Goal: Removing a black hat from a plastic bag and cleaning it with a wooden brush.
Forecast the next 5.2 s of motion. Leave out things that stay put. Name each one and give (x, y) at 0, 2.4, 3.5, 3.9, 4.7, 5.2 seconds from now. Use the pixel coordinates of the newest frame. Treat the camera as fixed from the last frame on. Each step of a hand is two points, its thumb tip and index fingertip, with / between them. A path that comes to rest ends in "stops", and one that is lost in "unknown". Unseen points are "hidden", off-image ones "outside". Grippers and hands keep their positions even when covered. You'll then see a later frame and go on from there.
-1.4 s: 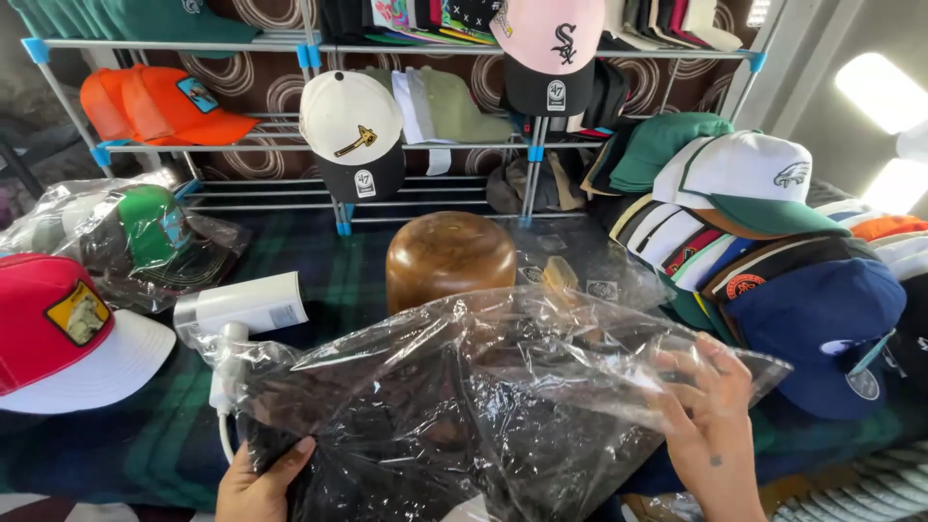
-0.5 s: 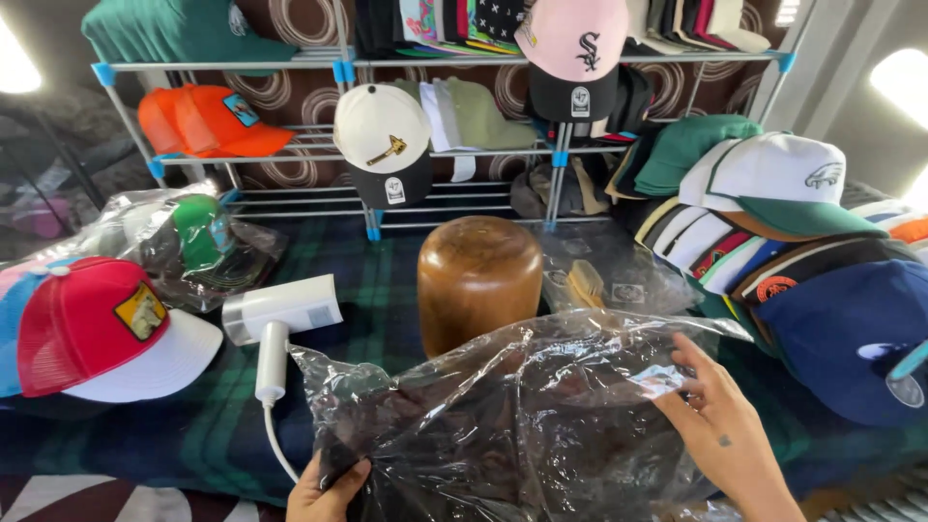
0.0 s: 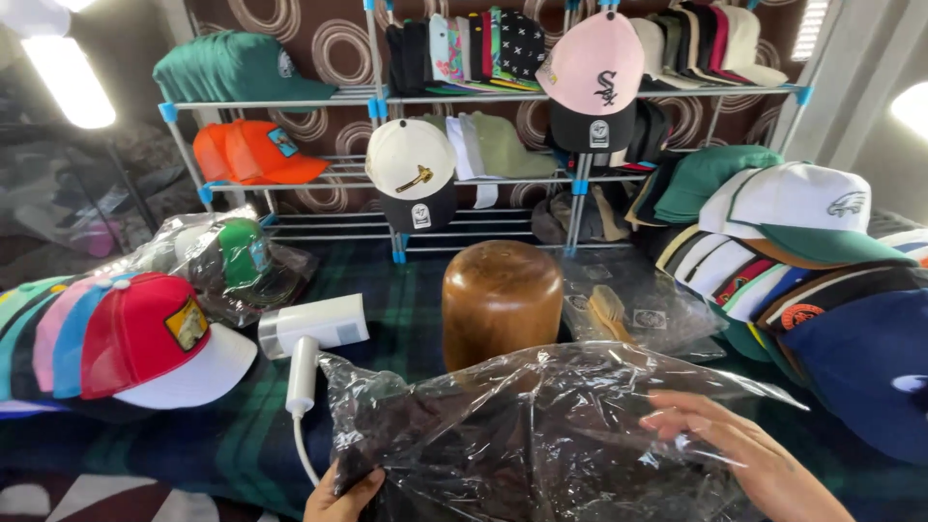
clear plastic bag: (536, 435) (581, 403) (580, 394) (539, 275) (627, 302) (609, 292)
black trucker cap with round patch: (508, 457) (580, 465) (678, 246) stops
wooden brush: (610, 316) (610, 316) (610, 316) hidden hidden (706, 286)
left hand: (386, 475)/(376, 450) (380, 495)/(352, 455) (462, 357)/(472, 296) (522, 164)/(555, 154) (607, 181)/(626, 180) (654, 294)/(630, 281)
right hand: (697, 413)/(647, 405) (666, 419)/(637, 412) (682, 347)/(675, 353) (626, 360)/(628, 345) unknown

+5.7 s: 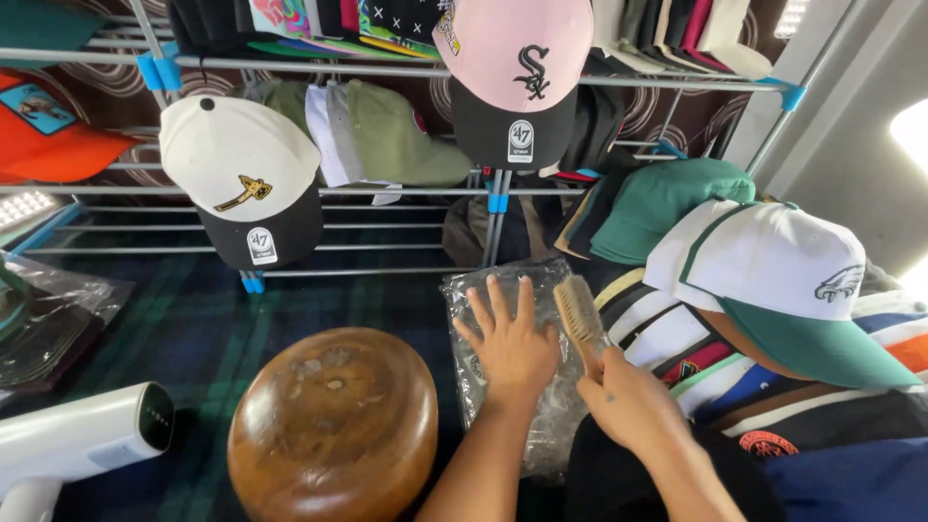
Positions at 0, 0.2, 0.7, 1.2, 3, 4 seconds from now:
clear plastic bag: (522, 370) (528, 361) (529, 362) (504, 410) stops
black trucker cap with round patch: (638, 479) (638, 479) (638, 479) (578, 503) outside (395, 435)
wooden brush: (583, 331) (574, 333) (561, 351) (543, 382) stops
left hand: (548, 327)/(524, 279) (553, 321)/(517, 288) (541, 320)/(504, 287) outside/(480, 439) unknown
right hand: (586, 381)/(600, 386) (578, 378)/(593, 378) (570, 382)/(597, 362) (768, 174)/(711, 251) outside (445, 348)/(421, 350)

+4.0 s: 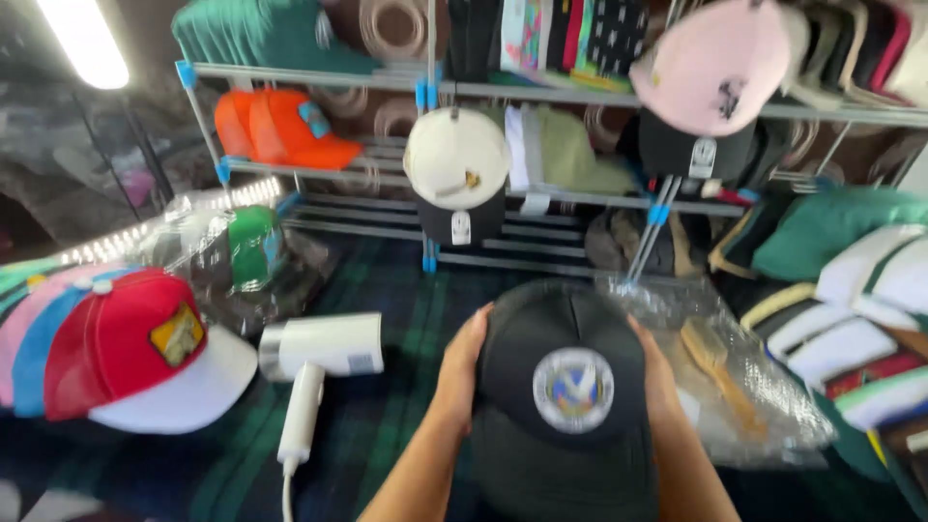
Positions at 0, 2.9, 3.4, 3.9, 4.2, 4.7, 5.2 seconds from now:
black trucker cap with round patch: (563, 389) (529, 414) (536, 417) (547, 420) (551, 411) (566, 436) (560, 439)
wooden brush: (719, 374) hidden (765, 296) (557, 320) (630, 314) (662, 349) (677, 377)
right hand: (631, 313)/(601, 316) (679, 317)/(697, 311) (769, 339)/(766, 356) (613, 357)/(594, 310) (673, 344)/(659, 325) (686, 379)/(673, 361) (723, 441)/(711, 389)

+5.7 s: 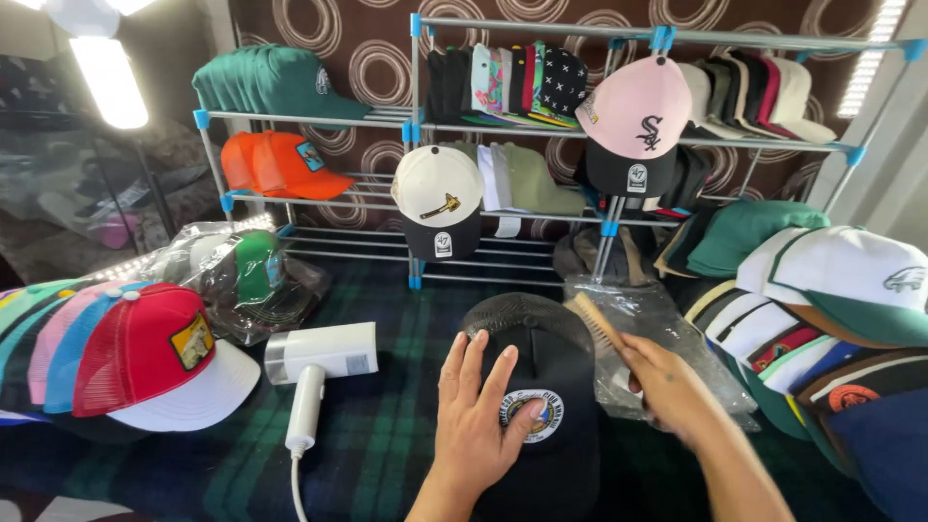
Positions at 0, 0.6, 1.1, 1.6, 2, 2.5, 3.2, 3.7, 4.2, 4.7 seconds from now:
black trucker cap with round patch: (525, 399) (537, 396) (524, 365) (521, 392) (522, 385) (527, 390) (522, 399) (537, 399) (534, 392) (525, 392)
wooden brush: (600, 326) (602, 320) (515, 307) (558, 315) (441, 337) (437, 389) (455, 366) (526, 304) (530, 283) (567, 302)
left hand: (538, 403)/(513, 352) (538, 411)/(517, 358) (550, 369)/(545, 335) (521, 318)/(536, 293) (403, 351)/(410, 350) (405, 406)/(420, 401) (440, 417)/(432, 378) (479, 330)/(503, 301) (484, 289)/(494, 297) (524, 291)/(538, 286)
right hand: (631, 347)/(616, 335) (623, 344)/(602, 349) (545, 413)/(547, 350) (513, 401)/(519, 381) (533, 403)/(525, 379) (571, 371)/(564, 353) (551, 379)/(562, 337) (538, 410)/(542, 376) (535, 413)/(540, 380) (531, 411)/(534, 378)

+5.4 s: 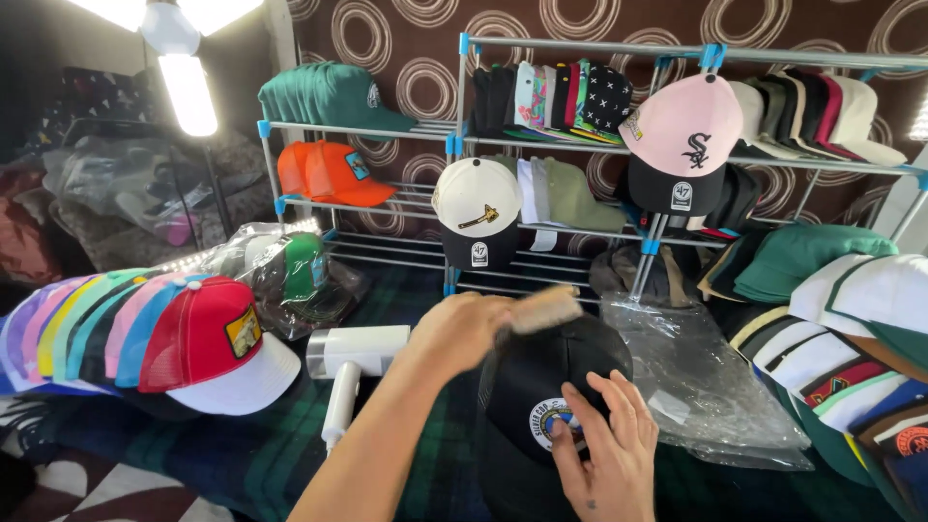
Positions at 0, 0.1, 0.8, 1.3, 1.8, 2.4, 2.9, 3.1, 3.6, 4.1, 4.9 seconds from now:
wooden brush: (538, 312) (491, 318) (500, 323) (461, 346) (468, 371) (496, 326) (468, 391) (481, 360) (473, 367) (453, 386) (527, 301)
left hand: (490, 317)/(516, 305) (441, 344)/(466, 338) (465, 354)/(467, 329) (433, 387)/(433, 356) (447, 425)/(444, 385) (470, 367)/(469, 330) (454, 437)/(453, 404) (454, 416)/(449, 370) (431, 384)/(441, 381) (430, 428)/(427, 397) (490, 316)/(499, 300)
right hand: (562, 424)/(565, 392) (562, 428)/(566, 391) (566, 427)/(570, 392) (561, 422)/(566, 390) (552, 397)/(564, 375) (558, 433)/(587, 376) (558, 433)/(585, 377) (560, 431)/(585, 376) (565, 428)/(587, 375) stops

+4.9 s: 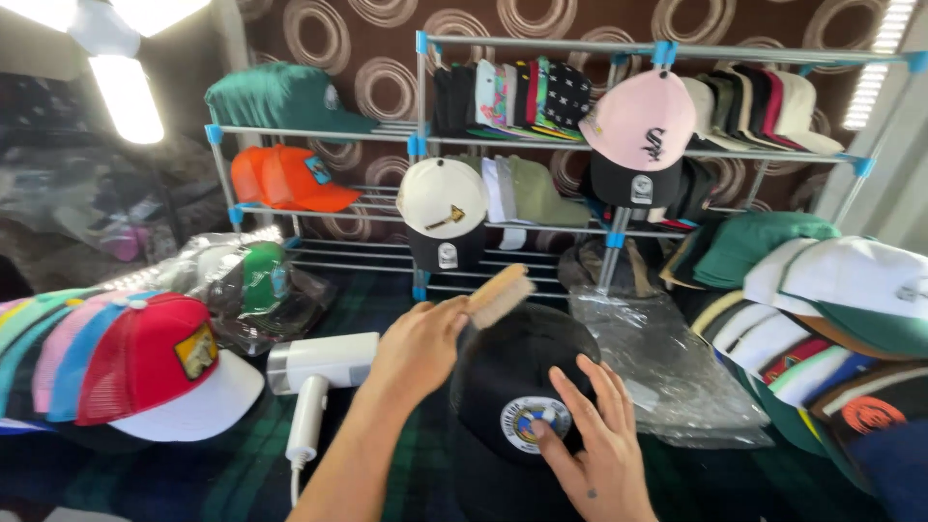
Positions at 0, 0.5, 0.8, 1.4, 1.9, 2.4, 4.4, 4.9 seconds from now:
black trucker cap with round patch: (526, 406) (521, 416) (524, 409) (443, 362) (443, 362) (443, 362) (526, 412) (516, 404)
wooden brush: (494, 299) (473, 314) (484, 299) (881, 357) outside outside (580, 323) (537, 330)
left hand: (457, 316)/(467, 299) (441, 335)/(449, 343) (445, 313)/(460, 300) (838, 405)/(812, 396) outside/(926, 488) (899, 481)/(914, 479) (500, 492)/(505, 479) (517, 426)/(511, 387)
right hand: (539, 425)/(555, 372) (541, 428)/(558, 379) (544, 427)/(558, 374) outside/(910, 508) outside (908, 506)/outside (616, 387)/(608, 361) (586, 376)/(579, 346)

